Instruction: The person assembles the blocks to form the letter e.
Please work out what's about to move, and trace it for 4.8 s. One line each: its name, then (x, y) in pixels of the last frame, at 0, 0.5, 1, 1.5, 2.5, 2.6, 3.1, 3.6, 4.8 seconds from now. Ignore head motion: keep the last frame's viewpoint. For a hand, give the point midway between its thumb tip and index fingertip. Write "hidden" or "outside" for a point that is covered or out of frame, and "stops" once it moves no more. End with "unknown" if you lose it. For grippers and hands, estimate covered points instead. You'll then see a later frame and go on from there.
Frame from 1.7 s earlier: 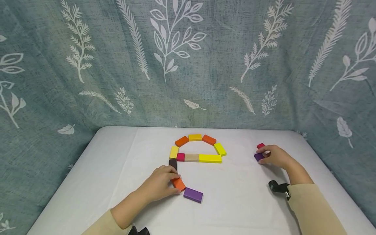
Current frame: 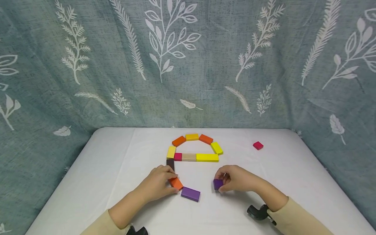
small purple square block: (218, 184) (210, 192) (207, 194) (206, 195) stops
right hand: (221, 183) (213, 190) (210, 192) (209, 193) (209, 192) (210, 187) (235, 156) (255, 141) (256, 146)

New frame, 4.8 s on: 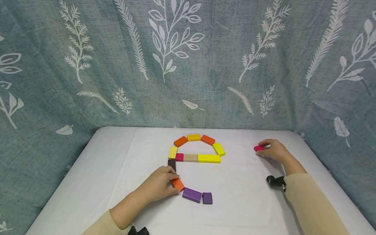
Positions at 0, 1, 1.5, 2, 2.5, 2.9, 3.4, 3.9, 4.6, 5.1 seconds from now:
small red square block: (258, 148) (255, 156) (248, 165) (237, 175) (226, 185) (219, 193) (218, 197) stops
right hand: (259, 147) (255, 156) (249, 165) (239, 175) (229, 185) (222, 192) (220, 196) (220, 197) (224, 190) (245, 168)

